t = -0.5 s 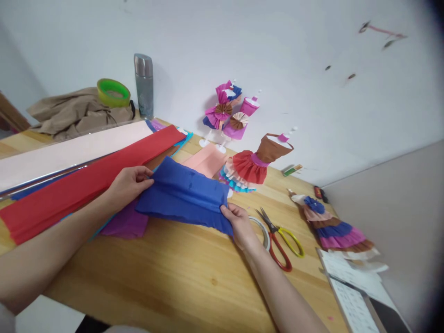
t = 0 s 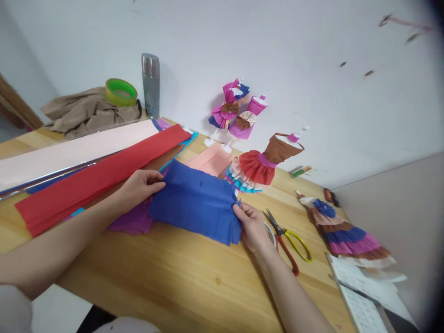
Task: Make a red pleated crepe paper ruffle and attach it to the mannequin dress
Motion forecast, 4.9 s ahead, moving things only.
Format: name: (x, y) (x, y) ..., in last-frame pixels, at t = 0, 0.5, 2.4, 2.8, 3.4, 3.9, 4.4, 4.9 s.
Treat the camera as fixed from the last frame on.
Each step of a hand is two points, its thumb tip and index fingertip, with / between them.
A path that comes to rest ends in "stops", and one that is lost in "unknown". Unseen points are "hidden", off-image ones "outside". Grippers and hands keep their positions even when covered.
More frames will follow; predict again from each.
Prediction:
blue crepe paper sheet: (196, 202) hidden (200, 192) (200, 200) (195, 210) (196, 234) (192, 224) (192, 224)
red and yellow scissors: (287, 240) (287, 240) (287, 240) (287, 240) (287, 240) (287, 240) (282, 232) (287, 237)
left hand: (170, 186)/(165, 186) (156, 168)/(158, 168) (167, 175)/(163, 178) (174, 185)/(166, 179) (169, 199)/(158, 196) (202, 209)/(215, 183) (211, 195)/(210, 193) (210, 195)/(209, 192)

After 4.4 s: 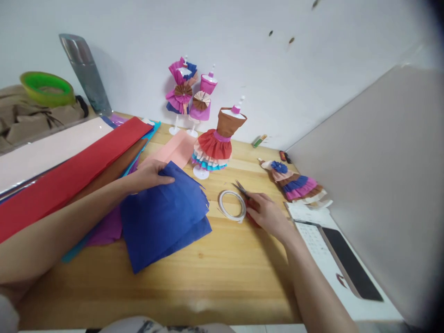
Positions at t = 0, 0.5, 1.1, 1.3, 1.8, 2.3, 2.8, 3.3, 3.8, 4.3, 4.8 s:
blue crepe paper sheet: (165, 216) (165, 215) (166, 212) (165, 213) (165, 216) (166, 218) (165, 219) (165, 218) (164, 221) (164, 222) (165, 227)
red and yellow scissors: (248, 197) (254, 200) (235, 229) (228, 231) (226, 230) (231, 232) (228, 233) stops
right hand: (249, 204)/(243, 193) (256, 202)/(256, 194) (226, 246)/(224, 219) (216, 239)/(219, 220) (213, 237)/(220, 220) (217, 237)/(222, 222) (215, 237)/(222, 222) (211, 233)/(222, 224) (212, 237)/(221, 226) (207, 235)/(219, 226) (211, 238)/(217, 227)

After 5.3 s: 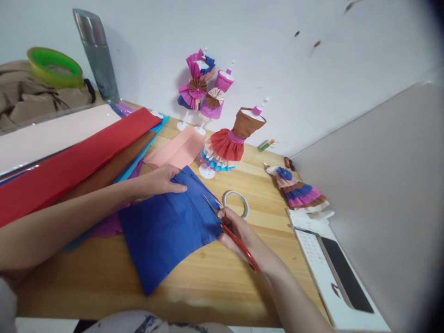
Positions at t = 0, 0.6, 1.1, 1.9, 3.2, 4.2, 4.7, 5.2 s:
blue crepe paper sheet: (170, 227) (169, 227) (169, 230) (167, 233) (166, 239) (165, 241) (164, 245) (163, 245)
red and yellow scissors: (231, 234) (228, 233) (228, 232) (223, 229) (219, 234) (219, 231) stops
left hand: (191, 192)/(192, 191) (190, 192)/(192, 192) (191, 196)/(194, 195) (191, 202)/(193, 199) (191, 209)/(194, 207) (195, 204)/(186, 209) (196, 206)/(187, 212) (196, 209)/(185, 213)
right hand: (218, 239)/(221, 228) (213, 235)/(220, 227) (219, 238)/(219, 228) (213, 234)/(216, 227) (211, 239)/(213, 228) (214, 234)/(213, 227) (207, 233)/(210, 226) (208, 232)/(209, 228)

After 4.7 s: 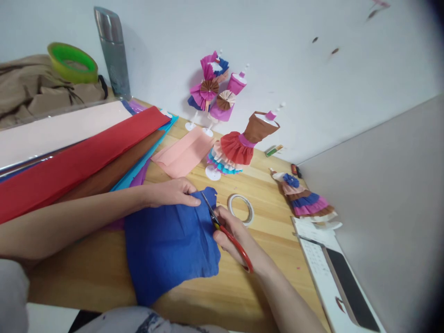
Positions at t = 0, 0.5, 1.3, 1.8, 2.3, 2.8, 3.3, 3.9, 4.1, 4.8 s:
blue crepe paper sheet: (171, 243) (169, 243) (167, 234) (165, 236) (165, 237) (166, 238) (166, 238) (165, 240) (164, 240) (167, 242)
red and yellow scissors: (224, 232) (225, 233) (236, 246) (233, 267) (220, 258) stops
white tape roll: (241, 209) (241, 209) (241, 209) (241, 209) (241, 209) (241, 209) (240, 209) (244, 183) (246, 189) (246, 193)
narrow blue crepe paper scrap: hidden hidden (219, 219) (219, 219) (218, 220) (239, 191) (270, 179) stops
left hand: (204, 207)/(193, 212) (203, 210)/(191, 213) (192, 187)/(186, 194) (178, 187)/(175, 193) (180, 191)/(176, 198) (180, 192)/(177, 201) (180, 195)/(179, 203) (181, 203)/(178, 206) (181, 204)/(178, 206) (227, 206)/(223, 209)
right hand: (215, 235)/(216, 228) (216, 234)/(215, 230) (217, 251)/(228, 235) (228, 276)/(216, 238) (228, 235)/(217, 222) (249, 188)/(243, 188) (248, 198)/(246, 196) (251, 179)/(249, 180) (250, 180)/(247, 179) (251, 184)/(248, 185)

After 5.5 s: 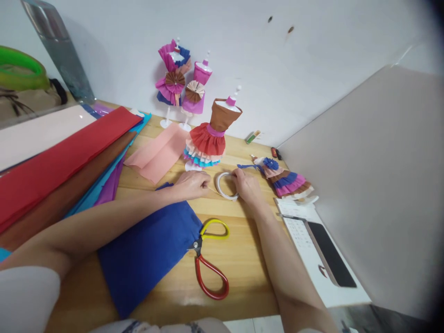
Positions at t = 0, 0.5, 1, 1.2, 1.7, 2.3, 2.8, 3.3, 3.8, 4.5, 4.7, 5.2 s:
blue crepe paper sheet: (146, 248) (146, 248) (146, 248) (146, 248) (146, 248) (146, 248) (146, 248) (147, 253) (160, 248) (175, 242) (173, 240) (170, 231)
red and yellow scissors: (205, 253) (205, 253) (205, 253) (205, 253) (205, 253) (205, 253) (205, 253) (203, 253) (229, 233) (229, 237) stops
white tape roll: (227, 186) (229, 186) (230, 192) (227, 195) (223, 201) (224, 198) (227, 180) (228, 187) stops
left hand: (203, 188)/(203, 191) (202, 193)/(201, 195) (201, 189)/(199, 189) (201, 188)/(199, 190) (202, 193)/(201, 195) (207, 188)/(203, 190) (222, 201)/(204, 202) (177, 210)/(182, 207) (163, 201)/(164, 201) (166, 201)/(165, 201) (168, 199)/(168, 198) (158, 185)/(162, 183)
right hand: (232, 178)/(230, 177) (235, 177)/(232, 179) (230, 183)/(228, 186) (227, 186)/(226, 189) (218, 191)/(218, 194) (221, 184)/(220, 187) (220, 188)/(219, 190) (214, 237)/(211, 242) (231, 212)/(237, 219) (201, 197)/(200, 201) (198, 193)/(206, 201) (201, 189)/(203, 194)

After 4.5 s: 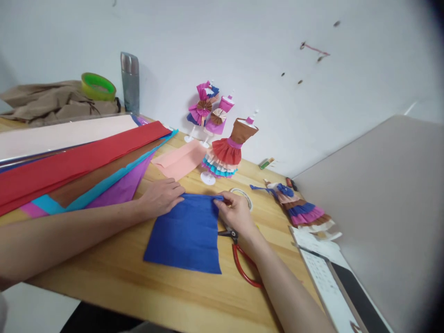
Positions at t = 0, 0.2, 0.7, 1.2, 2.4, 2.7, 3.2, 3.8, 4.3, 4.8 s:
blue crepe paper sheet: (186, 233) (185, 230) (185, 220) (185, 219) (186, 231) (186, 230) (184, 229) (182, 224) (190, 204) (191, 208)
left hand: (182, 197)/(180, 198) (184, 196)/(184, 196) (179, 180)/(182, 180) (180, 179)/(178, 184) (184, 196)/(177, 200) (180, 198)/(177, 202) (182, 195)/(177, 199) (189, 186)/(186, 191) (188, 188)/(189, 185) (187, 182)/(186, 181)
right hand: (214, 200)/(213, 205) (213, 195)/(219, 206) (215, 193)/(216, 199) (218, 191)/(220, 204) (215, 194)/(204, 189) (218, 191)/(206, 181) (226, 185)/(218, 178) (210, 201)/(209, 190) (217, 196)/(218, 196) (217, 197)/(219, 198)

